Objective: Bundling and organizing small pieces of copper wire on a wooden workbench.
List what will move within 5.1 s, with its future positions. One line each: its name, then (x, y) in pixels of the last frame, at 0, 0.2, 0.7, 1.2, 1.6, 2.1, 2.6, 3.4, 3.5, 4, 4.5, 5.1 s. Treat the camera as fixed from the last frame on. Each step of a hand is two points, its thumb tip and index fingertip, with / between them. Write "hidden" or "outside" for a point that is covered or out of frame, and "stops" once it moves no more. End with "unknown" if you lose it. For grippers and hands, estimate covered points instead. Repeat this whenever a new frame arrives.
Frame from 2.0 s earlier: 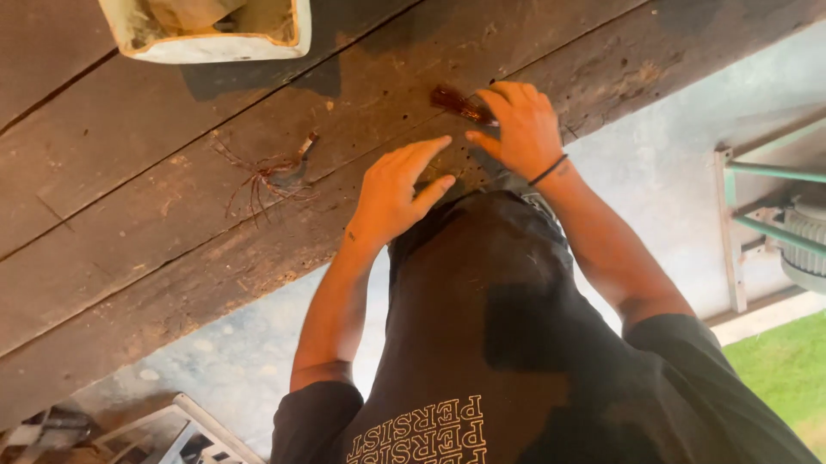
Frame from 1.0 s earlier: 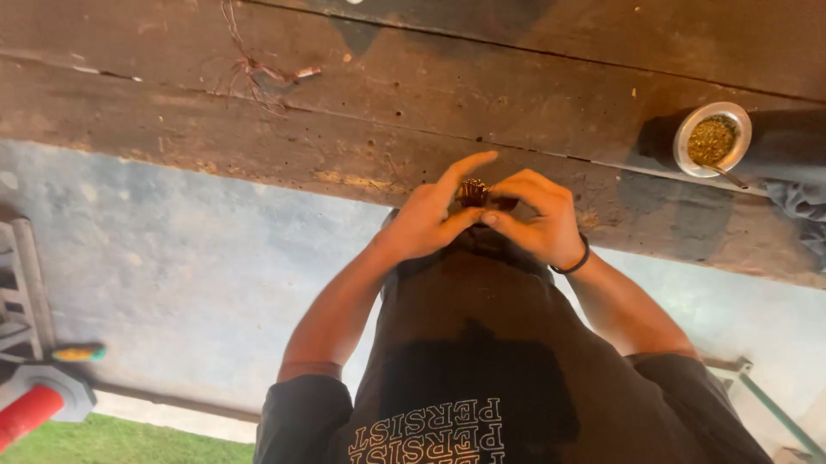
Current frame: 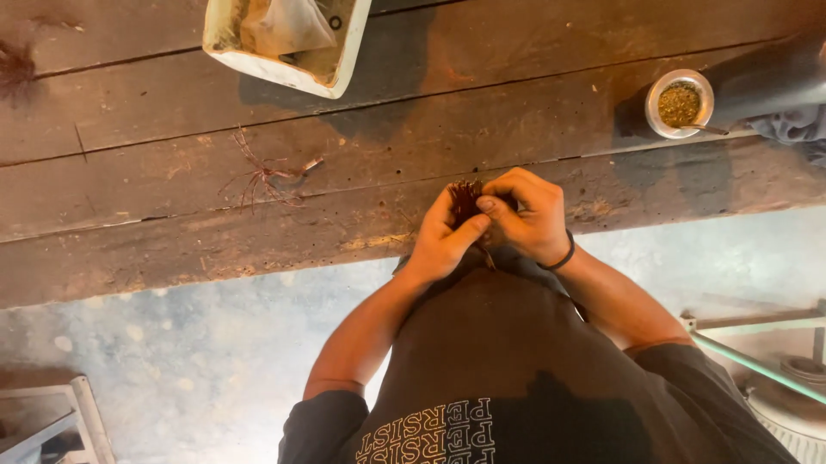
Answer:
bundle of straight dark copper wires: (467, 209) (451, 207) (449, 210) (448, 210) (447, 207) (435, 212) (388, 297) (256, 441) (263, 459) outside (270, 446) (299, 430)
left hand: (486, 222)/(485, 199) (467, 209)/(470, 205) (463, 210)/(462, 206) (460, 210)/(464, 207) (461, 210)/(464, 205) (450, 209)/(453, 205) (401, 284)/(399, 278) (260, 432)/(267, 424) (259, 453)/(266, 447) outside (266, 444)/(267, 435) (294, 433)/(291, 426)
right hand: (482, 197)/(485, 196) (486, 192)/(489, 198) (482, 193)/(483, 201) (486, 193)/(485, 203) (479, 199)/(481, 204) (470, 201)/(473, 195) (399, 282)/(397, 271) (257, 413)/(263, 398) (263, 435)/(260, 420) (261, 444)/(265, 437) (260, 427)/(265, 420) (275, 415)/(277, 412)

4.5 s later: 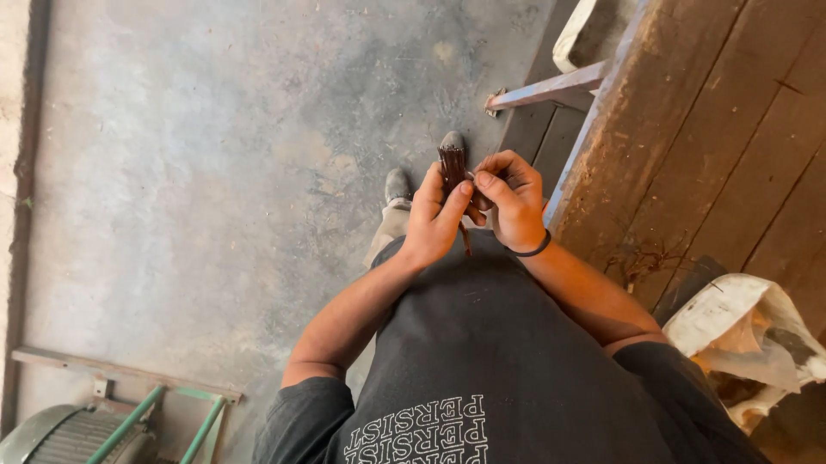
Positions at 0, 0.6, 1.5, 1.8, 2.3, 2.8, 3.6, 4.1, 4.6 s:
bundle of straight dark copper wires: (456, 179) (454, 218) (462, 226) (457, 220) (453, 230) (454, 228) (456, 215) (452, 213) (443, 209)
left hand: (466, 182)/(472, 184) (463, 223)/(470, 219) (472, 232)/(475, 231) (464, 219)/(471, 218) (472, 234)/(469, 220) (467, 228)/(469, 224) (476, 208)/(471, 212) (468, 207)/(452, 223) (456, 201)/(454, 199)
right hand: (481, 176)/(478, 175) (490, 209)/(486, 204) (488, 209)/(487, 198) (487, 207)/(483, 200) (485, 214)/(480, 211) (474, 203)/(470, 207) (490, 194)/(480, 199) (493, 197)/(487, 202) (486, 237)/(494, 219)

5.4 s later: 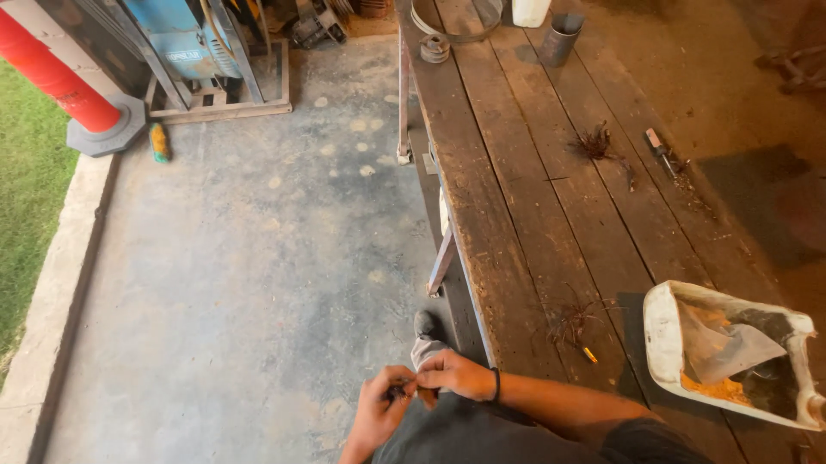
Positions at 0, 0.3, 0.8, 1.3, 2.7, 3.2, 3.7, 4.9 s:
bundle of straight dark copper wires: (396, 392) (392, 385) (389, 376) (386, 370) (376, 364) (366, 368) (361, 358) (570, 463)
left hand: (411, 385)/(412, 381) (403, 377)/(405, 377) (402, 370)/(405, 369) (397, 364)/(399, 360) (386, 359)/(389, 358) (377, 362)/(381, 362) (377, 352)/(378, 346) outside/(568, 462)
right hand: (414, 379)/(420, 395) (411, 390)/(410, 379) (413, 382)/(411, 362) (412, 362)/(420, 377) (422, 363)/(421, 343) (410, 372)/(409, 365) (404, 351)/(408, 370) outside

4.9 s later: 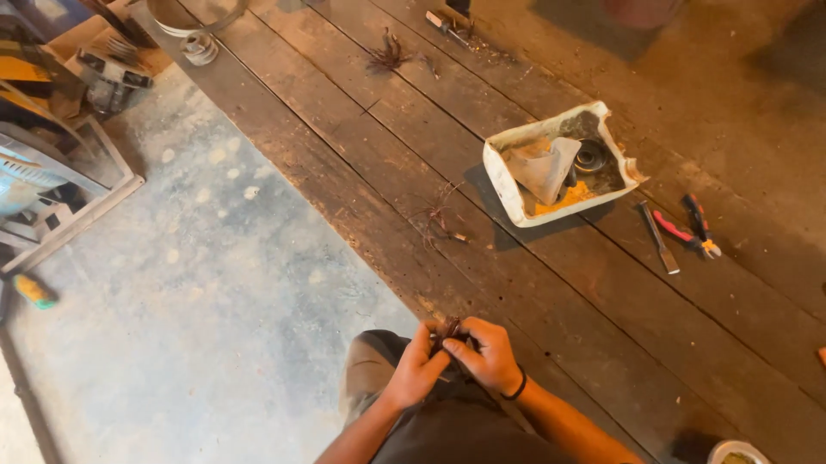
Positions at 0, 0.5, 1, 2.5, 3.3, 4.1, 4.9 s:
bundle of straight dark copper wires: (447, 336) (464, 352) (465, 349) (450, 340) (416, 358) stops
left hand: (449, 347)/(447, 336) (468, 362)/(470, 348) (467, 365)/(468, 349) (462, 346)/(458, 344) (427, 355)/(431, 367) (421, 356)/(424, 352) (429, 354)/(429, 349)
right hand: (447, 341)/(453, 339) (469, 356)/(475, 357) (471, 356)/(475, 349) (473, 342)/(474, 339) (438, 351)/(440, 348) (438, 343)/(442, 340) (441, 341)/(443, 336)

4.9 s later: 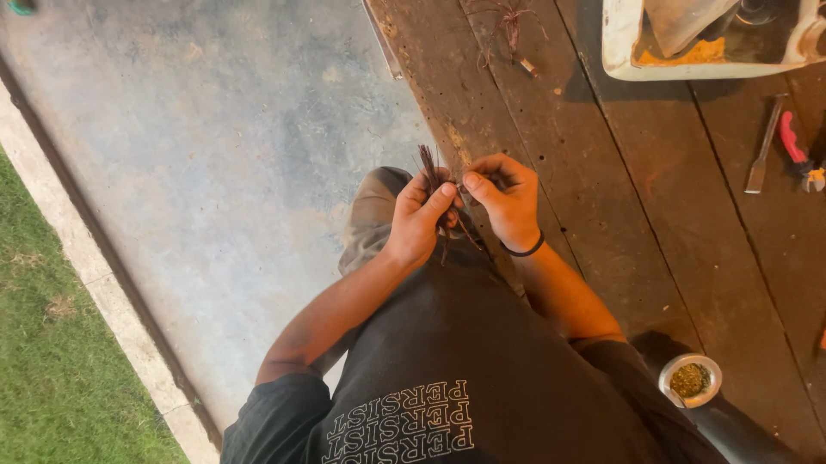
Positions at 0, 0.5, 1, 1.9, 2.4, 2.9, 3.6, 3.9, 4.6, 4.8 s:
bundle of straight dark copper wires: (432, 182) (420, 185) (431, 187) (438, 194) (433, 194) (440, 193) (438, 192) (441, 192) (452, 194) (445, 190)
left hand: (449, 185)/(449, 181) (433, 185)/(436, 181) (444, 192)/(445, 188) (453, 197)/(452, 194) (449, 196)/(449, 193) (453, 195)/(457, 193) (451, 193)/(457, 185) (454, 194)/(461, 189) (467, 196)/(469, 198) (460, 191)/(465, 192)
right hand: (467, 176)/(470, 171) (460, 192)/(465, 189) (454, 184)/(458, 172) (457, 190)/(461, 181) (461, 186)/(464, 183) (468, 179)/(468, 176) (477, 184)/(476, 184) (484, 188)/(482, 191) (472, 184)/(470, 179) (476, 179)/(473, 178)

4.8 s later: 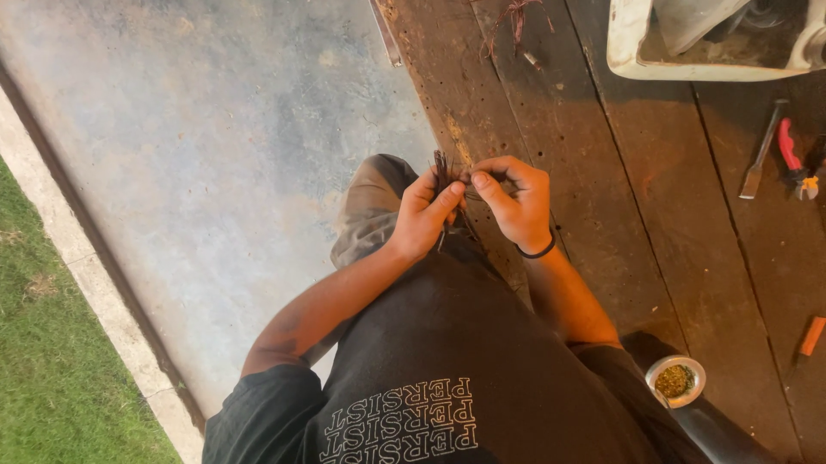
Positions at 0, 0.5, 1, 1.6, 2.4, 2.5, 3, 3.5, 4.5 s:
bundle of straight dark copper wires: (443, 183) (450, 187) (431, 181) (440, 181) (451, 196) (457, 196) (457, 193) (453, 199) (464, 194)
left hand: (458, 184)/(463, 185) (466, 189)/(468, 191) (446, 180)/(451, 177) (454, 182)/(455, 178) (465, 201)/(467, 201) (464, 202)/(464, 202) (463, 198)/(462, 198) (463, 202)/(464, 201) (480, 202)/(482, 198)
right hand: (475, 173)/(473, 171) (479, 173)/(476, 172) (474, 187)/(473, 193) (467, 204)/(464, 188) (468, 228)/(480, 203) (485, 228)/(480, 215) (480, 229)/(490, 209) (485, 242)/(489, 202) (493, 211)/(482, 225)

